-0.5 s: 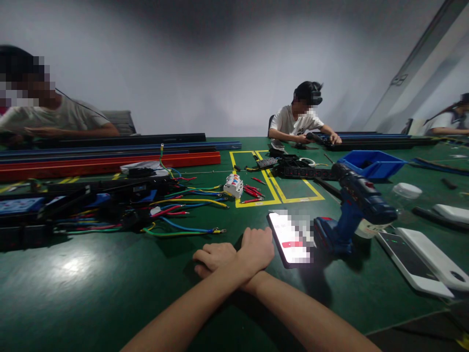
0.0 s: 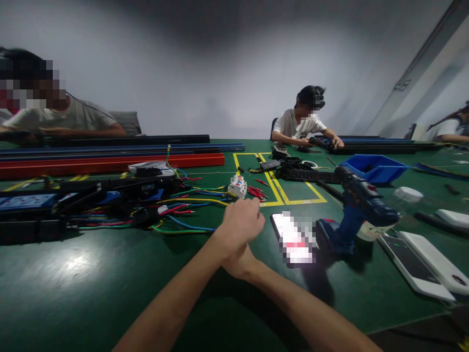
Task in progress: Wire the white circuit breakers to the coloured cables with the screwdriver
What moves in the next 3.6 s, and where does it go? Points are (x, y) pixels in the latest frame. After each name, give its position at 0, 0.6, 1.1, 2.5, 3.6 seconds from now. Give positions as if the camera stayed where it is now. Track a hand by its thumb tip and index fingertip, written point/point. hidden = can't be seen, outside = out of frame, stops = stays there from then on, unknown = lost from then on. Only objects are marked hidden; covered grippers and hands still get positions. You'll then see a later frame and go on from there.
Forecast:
black socket strip with wires: (88, 186) (88, 186) (88, 186) (88, 186) (67, 182)
left hand: (261, 213)/(257, 211) (230, 239)/(233, 231) (237, 246)/(239, 234) (115, 142)/(120, 142) (162, 161)/(162, 163)
right hand: (217, 248)/(211, 237) (213, 255)/(199, 247) (211, 251)/(206, 237) (209, 260)/(200, 262) (209, 253)/(201, 257)

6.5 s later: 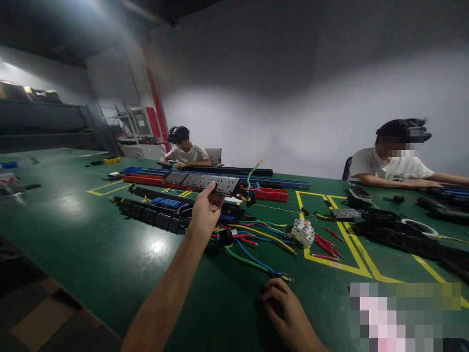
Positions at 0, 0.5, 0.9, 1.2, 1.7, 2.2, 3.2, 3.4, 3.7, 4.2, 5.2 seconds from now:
black socket strip with wires: (192, 182) (105, 237) (110, 276) (159, 263) (179, 254) (177, 256) (177, 255) (180, 255) (179, 254) (176, 253) (175, 253)
left hand: (214, 184)/(216, 182) (144, 236)/(140, 230) (159, 268)/(154, 262) (191, 266)/(186, 260) (199, 267)/(184, 285) (221, 280)/(227, 258) (231, 276)/(230, 259) (247, 280)/(248, 263) (268, 284)/(264, 276) (261, 283)/(261, 279) (260, 282)/(263, 280)
right hand: (270, 304)/(263, 304) (272, 307)/(263, 305) (272, 306)/(264, 304) (273, 301)/(266, 300) (272, 298)/(266, 298) (273, 301)/(266, 302) (280, 291)/(274, 291) (284, 287)/(279, 287) (305, 265)/(301, 261) (306, 247)/(312, 238) (319, 253)/(322, 247)

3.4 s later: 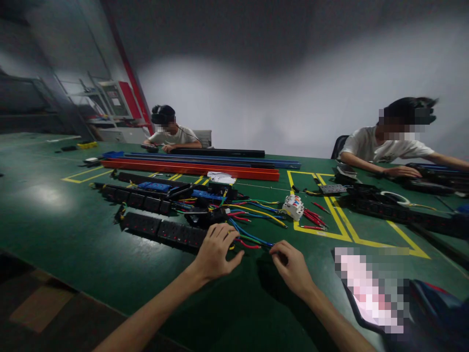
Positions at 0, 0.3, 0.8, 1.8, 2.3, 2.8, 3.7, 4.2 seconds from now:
white circuit breaker: hidden hidden (297, 212) (303, 218) (277, 245) (273, 249) (269, 253) (268, 254)
left hand: (241, 250)/(242, 236) (261, 253)/(257, 247) (255, 253)/(255, 249) (254, 252)/(256, 250) (253, 250)/(255, 252) (254, 250)/(254, 253) (252, 252)/(252, 256) (252, 254)/(252, 258)
right hand: (276, 254)/(271, 254) (295, 234)/(292, 231) (296, 219)/(303, 211) (308, 223)/(311, 218) (285, 248)/(286, 242) (281, 252)/(283, 245) (277, 259)/(278, 251) (277, 263)/(277, 254)

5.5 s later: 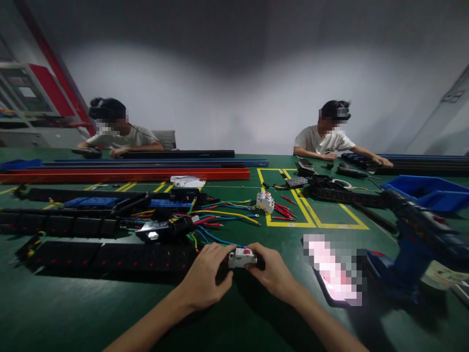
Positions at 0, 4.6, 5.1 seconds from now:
black socket strip with wires: (117, 258) (93, 255) (93, 255)
white circuit breaker: (243, 258) (233, 253) (241, 254)
blue cordless screwdriver: (414, 244) (303, 249) (298, 237)
left hand: (229, 271)/(238, 247) (230, 261)/(233, 233) (230, 262)/(237, 241)
right hand: (252, 267)/(245, 254) (286, 279)/(287, 265) (286, 262)/(284, 250)

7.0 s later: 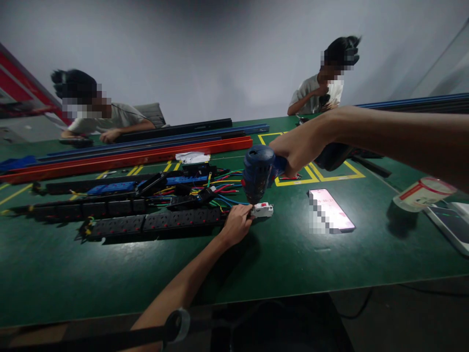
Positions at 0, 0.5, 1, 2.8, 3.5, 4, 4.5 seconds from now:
blue cordless screwdriver: hidden (279, 163) hidden (354, 160) (393, 177) (399, 177) (405, 176)

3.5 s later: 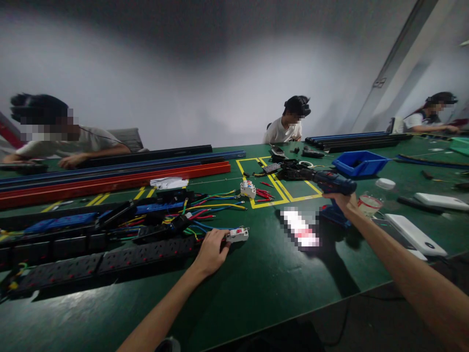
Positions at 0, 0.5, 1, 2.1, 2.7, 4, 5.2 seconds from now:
short red wire: (262, 200) (262, 200) (262, 200) (261, 210) (253, 217) (247, 222) (248, 230)
left hand: (227, 242)/(231, 232) (227, 243)/(231, 232) (227, 243)/(231, 232) (226, 243)/(229, 226) (221, 240)/(225, 223) (240, 233)/(236, 211) (240, 234)/(234, 232)

